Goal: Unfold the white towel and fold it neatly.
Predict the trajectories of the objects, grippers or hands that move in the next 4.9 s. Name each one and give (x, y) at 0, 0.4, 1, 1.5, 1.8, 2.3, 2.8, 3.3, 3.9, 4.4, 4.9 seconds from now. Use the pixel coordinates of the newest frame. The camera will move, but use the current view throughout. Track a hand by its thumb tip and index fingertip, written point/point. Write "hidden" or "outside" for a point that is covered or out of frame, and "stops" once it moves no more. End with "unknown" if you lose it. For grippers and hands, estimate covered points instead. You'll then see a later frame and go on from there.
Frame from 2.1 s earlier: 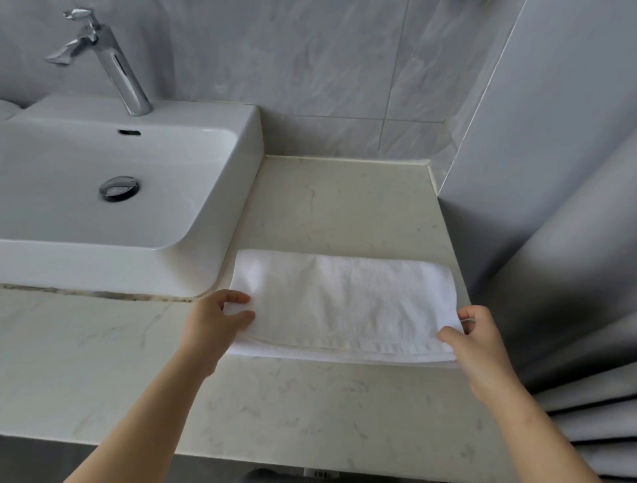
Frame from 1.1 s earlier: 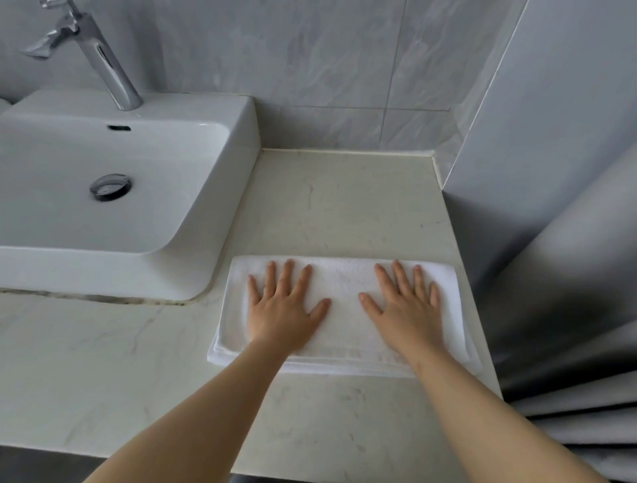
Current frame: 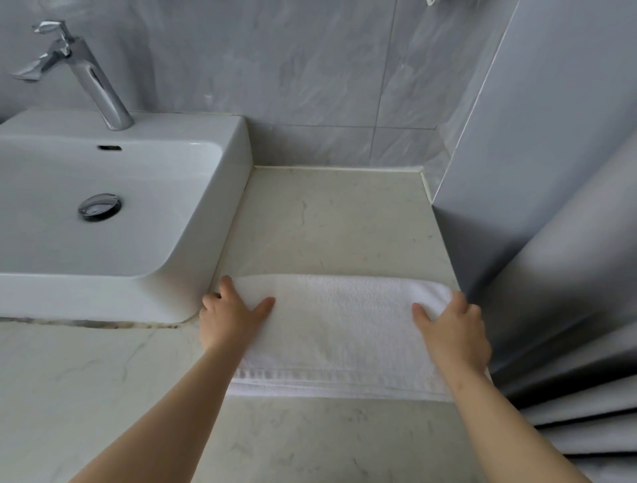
white towel: (343, 335) (343, 337) (348, 229) (361, 309) (364, 342) (348, 314) (340, 287) (339, 227) (340, 199) (336, 187) (336, 187)
left hand: (270, 297)/(225, 278) (262, 288)/(235, 303) (229, 213)/(223, 203) (223, 293)/(237, 309) (261, 291)/(239, 303) (260, 284)/(248, 247) (322, 284)/(307, 254) (320, 218)/(310, 196) (322, 191)/(314, 173) (311, 212)/(303, 196) (237, 345)/(230, 332)
right hand: (417, 306)/(457, 301) (427, 304)/(447, 307) (452, 240)/(459, 232) (485, 295)/(471, 296) (460, 308)/(464, 323) (432, 291)/(449, 257) (359, 286)/(370, 257) (353, 219)/(362, 200) (353, 192)/(361, 177) (341, 209)/(344, 199) (270, 333)/(274, 324)

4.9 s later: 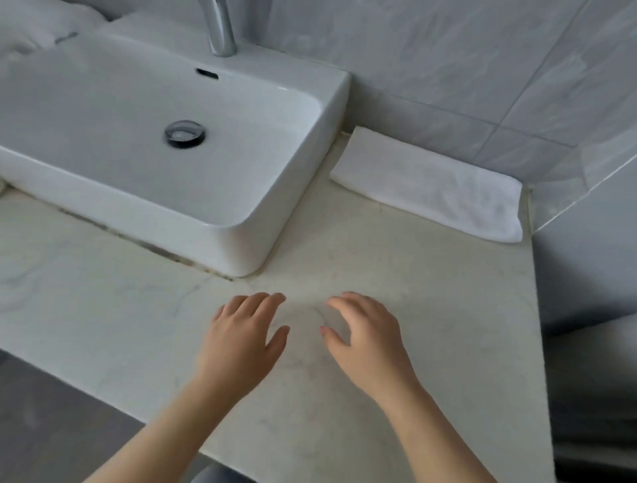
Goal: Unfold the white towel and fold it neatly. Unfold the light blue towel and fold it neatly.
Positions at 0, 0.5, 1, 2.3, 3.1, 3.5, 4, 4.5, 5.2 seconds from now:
left hand: (284, 328)/(277, 308) (25, 373)/(31, 351) outside outside outside outside outside outside outside
right hand: (322, 328)/(324, 315) (73, 357)/(88, 322) outside outside outside outside outside outside outside

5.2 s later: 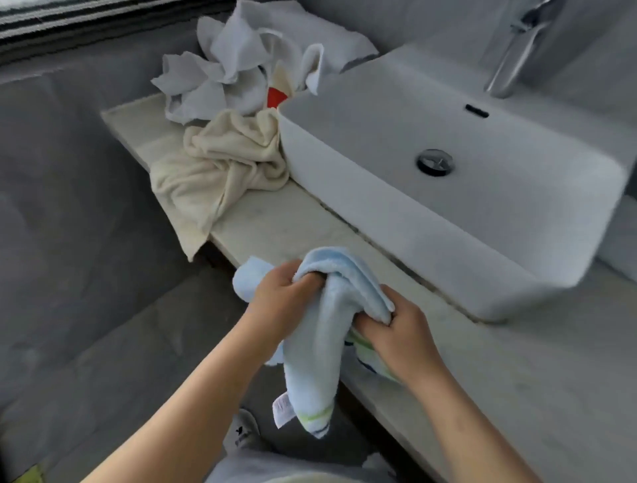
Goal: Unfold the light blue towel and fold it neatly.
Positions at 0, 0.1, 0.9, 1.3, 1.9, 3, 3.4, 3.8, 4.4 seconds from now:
light blue striped towel: (320, 324) (377, 350) outside outside outside (570, 436) (550, 436) (530, 446) (540, 440)
left hand: (316, 269)/(329, 276) (379, 295)/(392, 308) outside outside outside (604, 421)/(611, 391) (586, 420)/(564, 405) outside (620, 367)/(627, 378)
right hand: (351, 312)/(351, 315) (407, 339)/(404, 338) outside outside outside outside outside outside outside

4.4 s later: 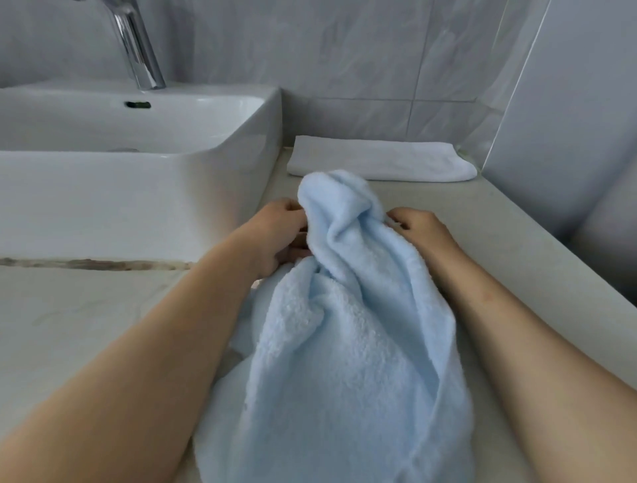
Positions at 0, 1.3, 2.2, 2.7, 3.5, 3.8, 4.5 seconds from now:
light blue striped towel: (343, 344) (365, 321) (347, 322) (358, 315) (367, 306) (363, 276) (352, 275)
left hand: (322, 219)/(331, 223) (328, 243)/(313, 258) (322, 224)/(322, 237) (331, 221)/(327, 217) (321, 203)/(324, 200) (310, 164)/(310, 156) (314, 184)/(309, 182)
right hand: (375, 218)/(393, 239) (410, 213)/(430, 242) (391, 239)/(393, 225) (417, 232)/(421, 215) (417, 214)/(397, 211) (444, 174)/(442, 148) (410, 191)/(406, 191)

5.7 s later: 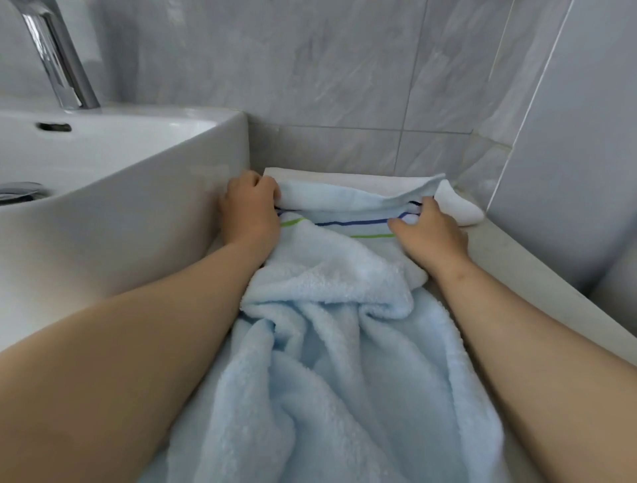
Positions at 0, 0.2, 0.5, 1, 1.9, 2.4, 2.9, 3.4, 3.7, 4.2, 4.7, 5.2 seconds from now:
light blue striped towel: (333, 334) (338, 337) (336, 349) (344, 409) (361, 434) outside hidden outside outside outside outside outside
left hand: (259, 199)/(270, 193) (272, 207)/(272, 210) (270, 215)/(276, 197) (286, 314)/(280, 281) (320, 355)/(314, 308) (184, 439)/(210, 464) unknown
right hand: (395, 215)/(415, 203) (401, 208)/(416, 191) (434, 233)/(437, 221) (441, 314)/(440, 297) (467, 325)/(457, 319) (481, 398)/(476, 420) unknown

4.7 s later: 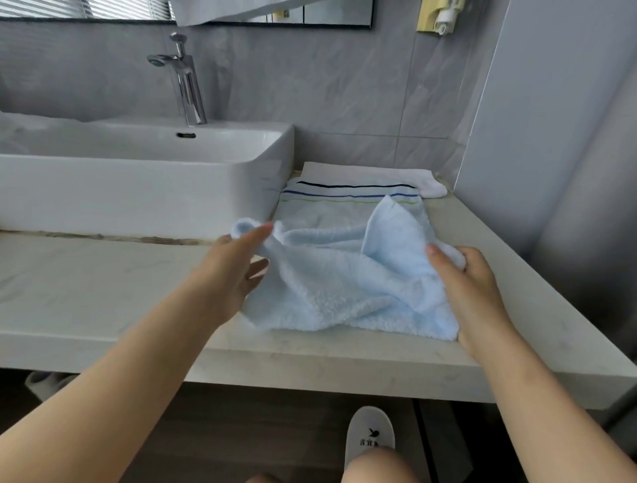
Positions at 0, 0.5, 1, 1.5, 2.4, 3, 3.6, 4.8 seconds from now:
light blue striped towel: (353, 269) (355, 279) (362, 294) (374, 280) (366, 263) (370, 252) (370, 254) (368, 262)
left hand: (274, 222)/(272, 237) (284, 272)/(291, 262) (291, 277)/(291, 255) (291, 202)/(292, 184) (307, 190)/(309, 184) (300, 185)/(301, 168) (310, 188)/(302, 171) (311, 182)/(308, 178)
right hand: (422, 247)/(431, 253) (414, 281)/(435, 298) (416, 282)/(434, 284) (464, 216)/(448, 207) (406, 199)/(410, 186) (414, 193)/(410, 185) (412, 187)/(410, 177) (438, 200)/(447, 180)

